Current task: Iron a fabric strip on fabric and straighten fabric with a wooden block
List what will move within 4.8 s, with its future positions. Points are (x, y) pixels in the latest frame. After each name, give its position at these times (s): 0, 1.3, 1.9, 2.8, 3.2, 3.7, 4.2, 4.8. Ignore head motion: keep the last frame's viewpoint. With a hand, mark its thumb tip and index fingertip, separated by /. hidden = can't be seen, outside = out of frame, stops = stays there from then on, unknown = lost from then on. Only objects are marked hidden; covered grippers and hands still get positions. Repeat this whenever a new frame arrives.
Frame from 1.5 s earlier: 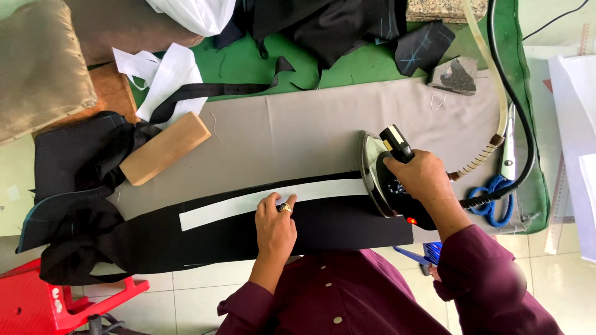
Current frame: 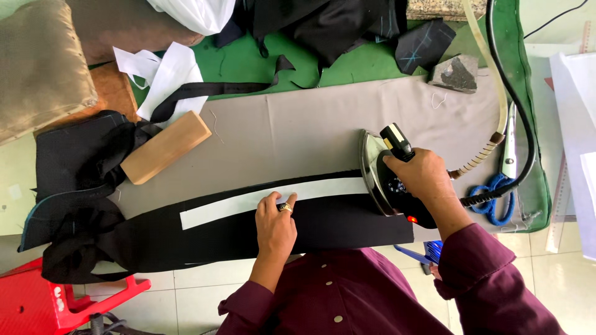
steam iron with black handle: (396, 179) (396, 178) (396, 179) (396, 178) (395, 178) (393, 179) (391, 179) (340, 197)
left hand: (289, 218)/(293, 196) (289, 219)/(293, 197) (289, 219)/(294, 197) (323, 228)/(342, 211) (317, 180)/(337, 165) (339, 272)/(370, 231) (320, 205)/(322, 197) (286, 223)/(267, 206)
right hand: (388, 159)/(402, 171) (387, 157)/(402, 170) (387, 157)/(402, 171) (386, 162)/(404, 173) (388, 161)/(404, 173) (386, 161)/(404, 175) (384, 158)/(396, 170) (330, 208)/(341, 203)

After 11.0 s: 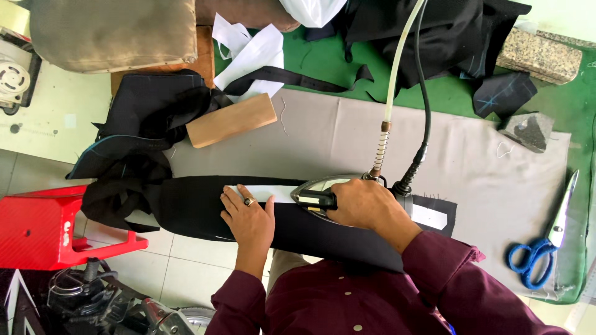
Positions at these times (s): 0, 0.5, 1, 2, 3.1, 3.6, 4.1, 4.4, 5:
steam iron with black handle: (346, 199) (345, 200) (344, 199) (343, 208) (237, 200) (233, 200) (230, 196) (229, 189) (254, 218)
left hand: (272, 197)/(239, 187) (273, 197)/(239, 187) (272, 198)/(238, 187) (267, 198)/(237, 187) (181, 229)/(173, 233) (194, 212)/(177, 194) (182, 228)/(162, 213) (191, 239)/(169, 236) (213, 246)/(201, 234)
right hand: (333, 210)/(342, 207) (332, 208)/(341, 204) (323, 213)/(334, 199) (316, 219)/(343, 203) (207, 207)/(231, 187) (204, 206)/(229, 187) (198, 196)/(229, 184) (196, 187)/(228, 177) (223, 222)/(252, 205)

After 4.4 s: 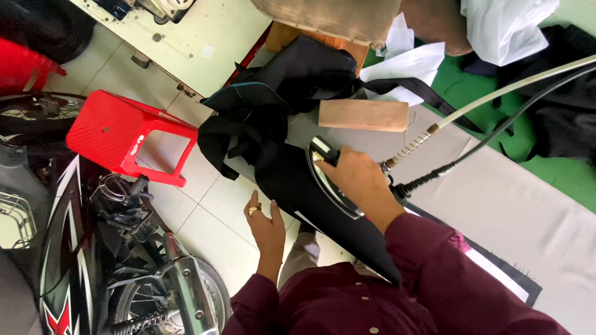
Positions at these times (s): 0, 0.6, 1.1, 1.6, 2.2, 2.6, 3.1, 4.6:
steam iron with black handle: (346, 177) (353, 213) (350, 204) (339, 183) (325, 181) (332, 186) stops
left hand: (274, 204)/(255, 192) (294, 219)/(288, 204) (296, 186)/(280, 169) (294, 182)/(281, 165) (281, 182)/(275, 156) (277, 173)/(274, 149) (278, 175)/(278, 154) (279, 175)/(276, 154)
right hand: (319, 162)/(347, 165) (325, 204)/(353, 201) (314, 195)/(339, 202) (305, 170)/(329, 179) (300, 168)/(321, 169) (309, 164)/(330, 167) (313, 169)/(333, 174) (310, 168)/(330, 172)

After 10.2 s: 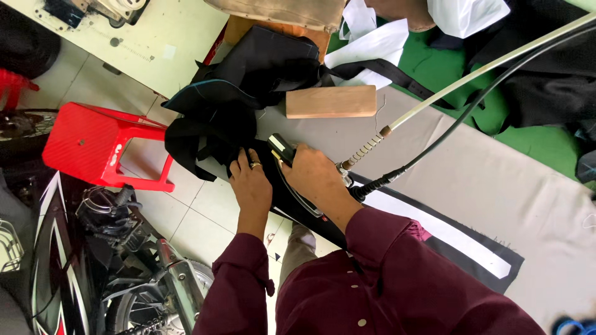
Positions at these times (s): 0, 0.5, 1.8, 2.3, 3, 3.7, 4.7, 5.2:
steam iron with black handle: (305, 177) (309, 179) (382, 203) (373, 206) (326, 202) (380, 222) (445, 252) (499, 288)
wooden block: (331, 101) (331, 101) (325, 139) (284, 152) (284, 130) (285, 134) (366, 198) (419, 220)
left hand: (257, 173)/(250, 151) (254, 172)/(251, 150) (324, 157)/(325, 126) (297, 166)/(291, 140) (290, 139)/(289, 120) (295, 147)/(289, 120) (361, 218)/(380, 201) (412, 239)/(435, 225)
right hand: (281, 162)/(301, 162) (285, 165)/(304, 161) (364, 198)/(372, 197) (359, 199)/(368, 193) (306, 199)/(314, 197) (367, 211)/(380, 209) (426, 220)/(443, 236) (507, 270)/(516, 280)

